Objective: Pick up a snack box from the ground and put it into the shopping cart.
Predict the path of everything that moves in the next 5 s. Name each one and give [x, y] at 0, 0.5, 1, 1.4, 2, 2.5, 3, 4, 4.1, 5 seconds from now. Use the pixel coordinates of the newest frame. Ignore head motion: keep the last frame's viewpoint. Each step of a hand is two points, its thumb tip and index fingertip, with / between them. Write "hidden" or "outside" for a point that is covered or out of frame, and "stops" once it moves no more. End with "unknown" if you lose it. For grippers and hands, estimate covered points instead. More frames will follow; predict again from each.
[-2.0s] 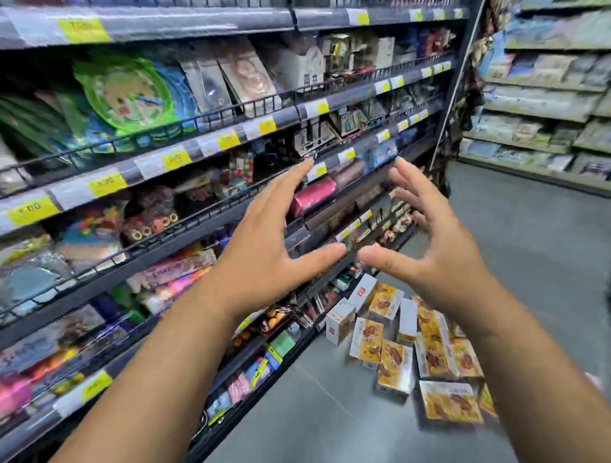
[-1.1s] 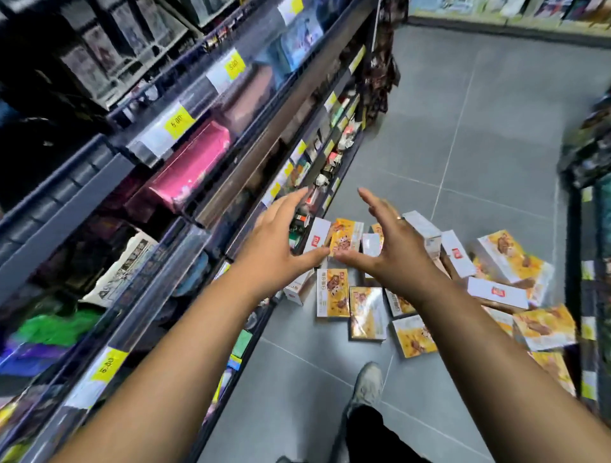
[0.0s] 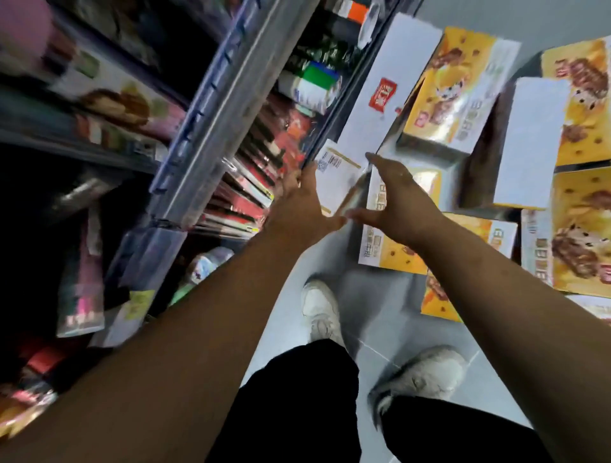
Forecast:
yellow and white snack box: [337, 179] [334, 186] [332, 232] [352, 411] hidden hidden hidden hidden hidden hidden
left hand: [348, 218]/[308, 163] [334, 215]/[297, 162] [325, 349]/[235, 186] unknown
right hand: [348, 214]/[367, 153] [337, 198]/[354, 151] [373, 272]/[404, 164] unknown

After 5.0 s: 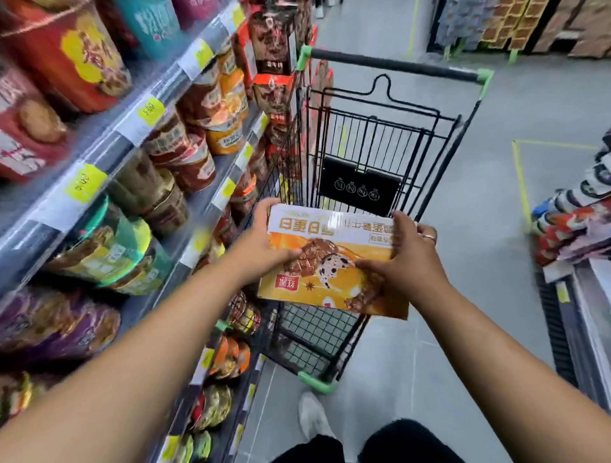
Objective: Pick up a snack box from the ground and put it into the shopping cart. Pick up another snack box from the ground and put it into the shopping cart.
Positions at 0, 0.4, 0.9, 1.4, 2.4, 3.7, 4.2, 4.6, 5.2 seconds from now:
yellow and white snack box: [336, 261] [326, 210] [330, 204] [325, 214] [321, 201] hidden hidden hidden hidden
left hand: [299, 254]/[278, 202] [306, 201]/[289, 176] [305, 214]/[305, 195] [307, 223]/[306, 208] [346, 207]/[350, 178] unknown
right hand: [357, 262]/[391, 211] [346, 223]/[366, 197] [347, 221]/[354, 209] [341, 232]/[344, 225] [352, 211]/[373, 190] unknown

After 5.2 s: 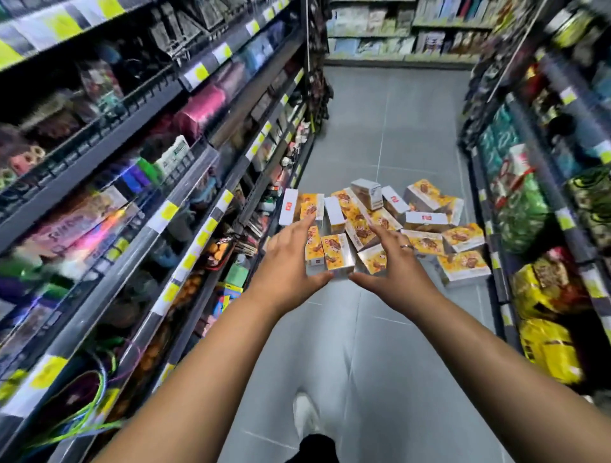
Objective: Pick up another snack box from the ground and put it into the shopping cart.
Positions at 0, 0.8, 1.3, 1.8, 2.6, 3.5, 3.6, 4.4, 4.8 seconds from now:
yellow and white snack box: [360, 230] [360, 230] [360, 230] [360, 230] [373, 215] [447, 138] [466, 141] outside hidden
left hand: [332, 269]/[310, 209] [377, 159]/[376, 129] [376, 163]/[376, 145] [361, 202]/[364, 187] [365, 206]/[369, 197] [439, 126]/[451, 111] [454, 125]/[469, 109] outside unknown
right hand: [350, 270]/[369, 219] [392, 164]/[411, 147] [385, 171]/[402, 162] [376, 215]/[389, 209] [375, 220]/[389, 213] [456, 152]/[485, 143] [469, 153]/[502, 145] outside unknown

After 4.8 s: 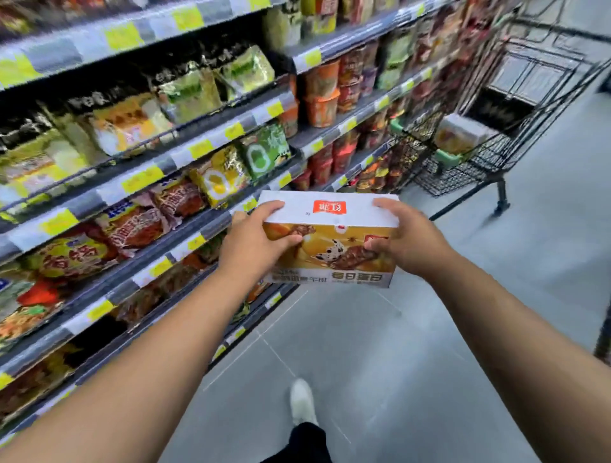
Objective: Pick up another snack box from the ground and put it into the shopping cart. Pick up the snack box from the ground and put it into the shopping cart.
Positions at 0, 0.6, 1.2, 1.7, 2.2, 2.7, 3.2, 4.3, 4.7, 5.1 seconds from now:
yellow and white snack box: [327, 237] [439, 138] [478, 82] [474, 80] [468, 110] [456, 128] [456, 129] [455, 128] [455, 128] hidden
left hand: [300, 231]/[282, 199] [421, 130]/[417, 106] [462, 77]/[459, 61] [460, 80]/[460, 68] [452, 111]/[453, 102] [441, 130]/[443, 121] [443, 130]/[444, 121] [571, 90]/[602, 68] outside outside
right hand: [360, 245]/[371, 201] [463, 150]/[484, 126] [496, 91]/[513, 74] [484, 91]/[500, 81] [478, 122]/[488, 112] [462, 140]/[471, 133] [459, 138]/[472, 133] [581, 85]/outside outside outside

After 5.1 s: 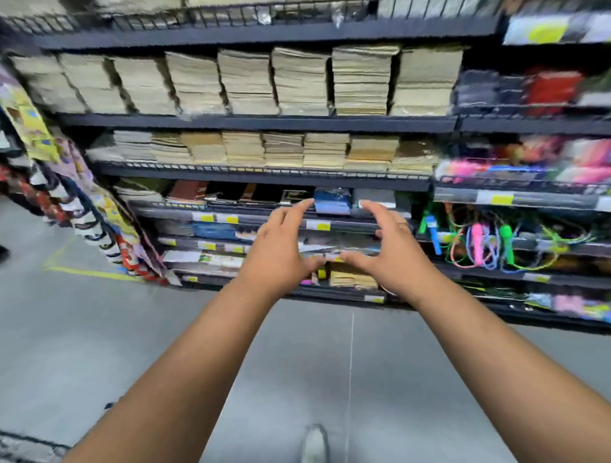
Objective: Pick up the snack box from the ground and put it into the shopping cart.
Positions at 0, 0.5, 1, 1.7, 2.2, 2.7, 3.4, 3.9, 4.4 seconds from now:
left hand: [331, 254]/[316, 193] [514, 228]/[536, 166] outside outside outside outside outside outside outside
right hand: [344, 250]/[364, 197] [531, 233]/[591, 192] outside outside outside outside outside outside outside

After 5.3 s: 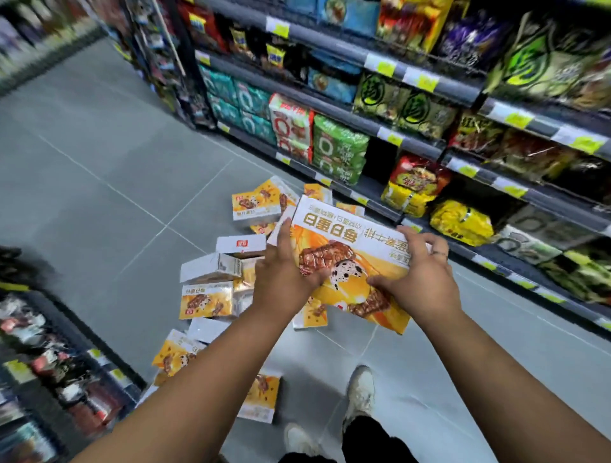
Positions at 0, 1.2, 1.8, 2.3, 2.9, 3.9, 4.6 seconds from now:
yellow and white snack box: [349, 263] outside outside hidden hidden hidden outside
left hand: [332, 268]/[285, 219] outside unknown
right hand: [368, 277]/[398, 228] outside unknown

